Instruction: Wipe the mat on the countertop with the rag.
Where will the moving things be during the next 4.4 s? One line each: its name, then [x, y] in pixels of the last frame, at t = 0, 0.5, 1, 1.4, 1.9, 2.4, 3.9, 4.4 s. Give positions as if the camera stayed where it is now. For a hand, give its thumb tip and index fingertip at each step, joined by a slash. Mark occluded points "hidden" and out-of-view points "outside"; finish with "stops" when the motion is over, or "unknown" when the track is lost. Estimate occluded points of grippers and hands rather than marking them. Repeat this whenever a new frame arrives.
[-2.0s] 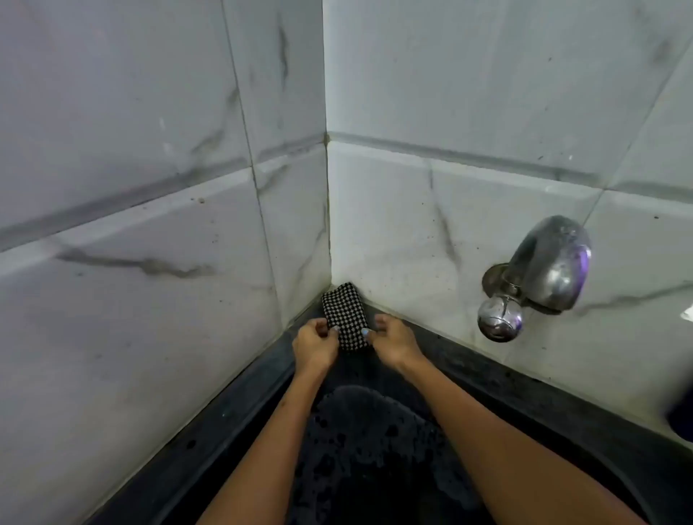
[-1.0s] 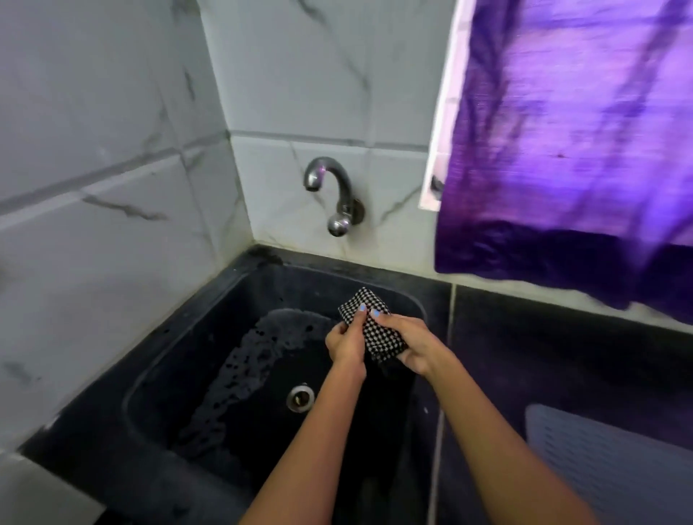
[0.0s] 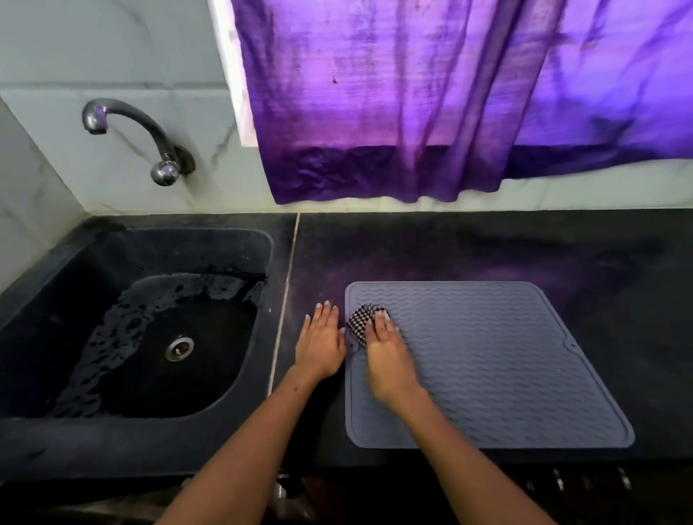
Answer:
black-and-white checkered rag: [369, 328] [391, 304] [373, 304] [373, 304] [418, 271] [424, 291] [409, 266] [450, 282]
left hand: [340, 324]/[332, 301] [340, 330]/[332, 305] [340, 319]/[337, 295] [344, 308]/[338, 285] [353, 309]/[341, 286] [354, 311]/[341, 289] [410, 250]/[409, 260] [359, 288]/[346, 292]
right hand: [375, 352]/[373, 309] [392, 293]/[390, 289] [375, 312]/[377, 296] [364, 322]/[374, 291] [419, 271]/[420, 259] [426, 281]/[419, 286] [403, 282]/[415, 251] [452, 303]/[463, 263]

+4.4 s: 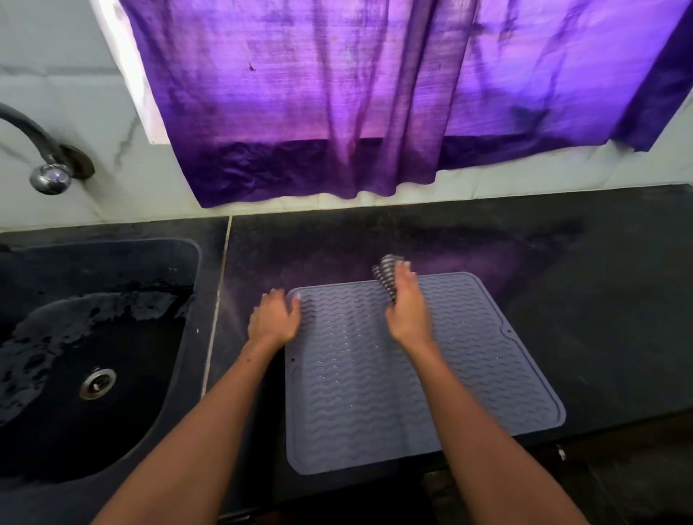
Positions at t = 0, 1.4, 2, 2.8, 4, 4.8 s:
black-and-white checkered rag: [391, 280] [437, 275] [483, 263] [469, 313] [479, 325] [521, 349]
left hand: [297, 296]/[285, 301] [291, 320]/[290, 293] [292, 320]/[288, 295] [291, 320]/[287, 294] [299, 380]/[290, 343] [297, 378]/[290, 343]
right hand: [394, 303]/[402, 260] [436, 285]/[445, 261] [481, 275]/[489, 255] [465, 321]/[476, 288] [480, 324]/[473, 312] [524, 342]/[517, 325]

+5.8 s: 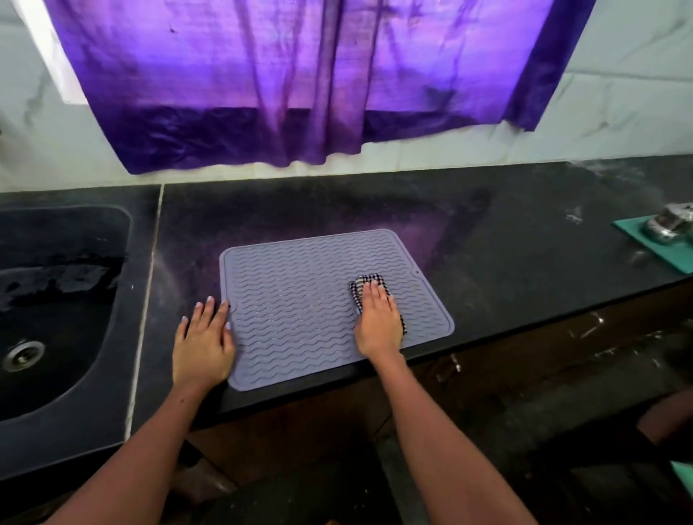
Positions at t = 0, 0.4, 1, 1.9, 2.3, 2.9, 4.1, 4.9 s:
black-and-white checkered rag: [371, 297] [390, 281] [335, 289] [304, 278] [248, 321] [242, 331] [284, 267] [285, 293]
left hand: [227, 326]/[221, 305] [226, 325]/[222, 303] [226, 327]/[221, 301] [222, 336]/[218, 307] [222, 336]/[217, 307] [217, 340]/[215, 306] [227, 330]/[220, 300] [223, 327]/[223, 297]
right hand: [362, 310]/[372, 278] [395, 268]/[394, 263] [338, 295]/[335, 277] [305, 282]/[312, 266] [250, 338]/[245, 302] [236, 359]/[240, 314] [284, 280]/[289, 255] [279, 308]/[282, 274]

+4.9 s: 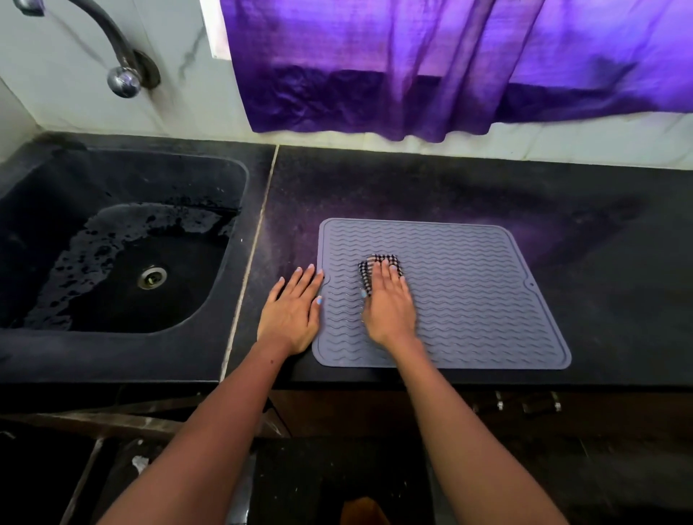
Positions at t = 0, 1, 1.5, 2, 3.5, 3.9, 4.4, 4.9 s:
black-and-white checkered rag: [380, 277] [413, 268] [455, 273] [485, 265] [532, 270] [508, 281] [532, 291] [560, 311]
left hand: [318, 298]/[319, 268] [325, 284]/[321, 254] [326, 279]/[324, 252] [327, 280]/[325, 253] [327, 278]/[324, 253] [327, 278]/[325, 254] [323, 280]/[323, 256] [321, 280]/[323, 257]
right hand: [371, 291]/[381, 257] [410, 282]/[412, 253] [444, 287]/[457, 257] [497, 257]/[496, 246] [540, 259]/[528, 253] [504, 296]/[513, 269] [530, 307]/[537, 279] [568, 307]/[553, 301]

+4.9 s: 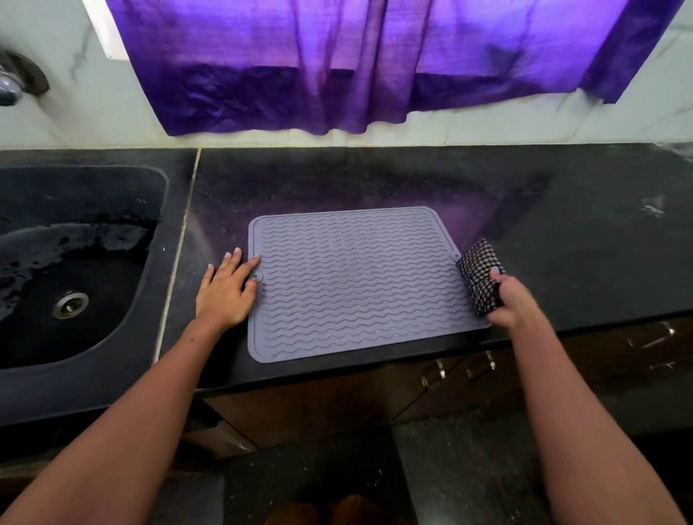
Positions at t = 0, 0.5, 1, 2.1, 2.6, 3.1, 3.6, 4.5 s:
black-and-white checkered rag: [481, 277] [459, 279] [389, 277] [338, 276] [305, 283] [300, 252] [273, 280] [278, 277]
left hand: [252, 279]/[254, 256] [254, 287]/[252, 263] [255, 288]/[252, 264] [252, 287]/[251, 267] [252, 287]/[251, 266] [250, 289]/[250, 264] [250, 288]/[243, 265] [242, 301]/[242, 273]
right hand: [487, 272]/[475, 269] [460, 292]/[462, 271] [387, 293]/[395, 259] [340, 287]/[346, 261] [304, 306]/[310, 262] [301, 264]/[306, 232] [275, 299]/[272, 257] [277, 264]/[276, 247]

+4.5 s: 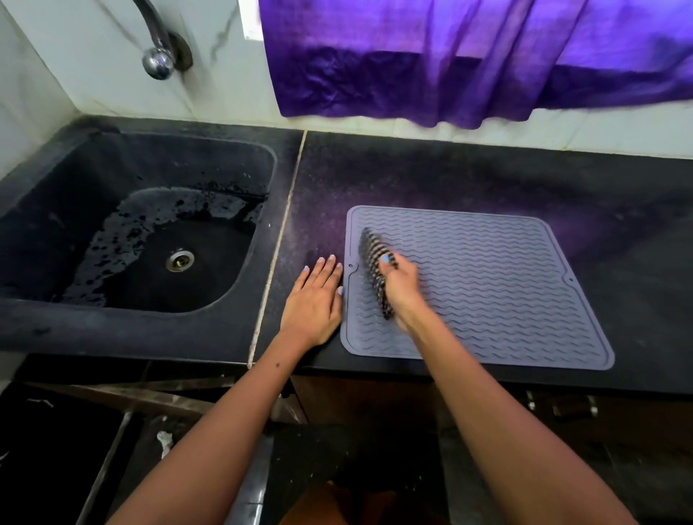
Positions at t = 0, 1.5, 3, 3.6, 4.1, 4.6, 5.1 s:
black-and-white checkered rag: [376, 271] [387, 207] [428, 199] [477, 218] [459, 228] [474, 230] [509, 208]
left hand: [341, 289]/[339, 260] [345, 238]/[337, 216] [352, 239]/[337, 216] [351, 240]/[338, 217] [353, 241]/[337, 220] stops
right hand: [378, 258]/[377, 240] [385, 221]/[391, 201] [418, 213]/[431, 185] [479, 215]/[489, 207] [453, 236]/[456, 214] [460, 240]/[479, 212] [501, 220]/[513, 194]

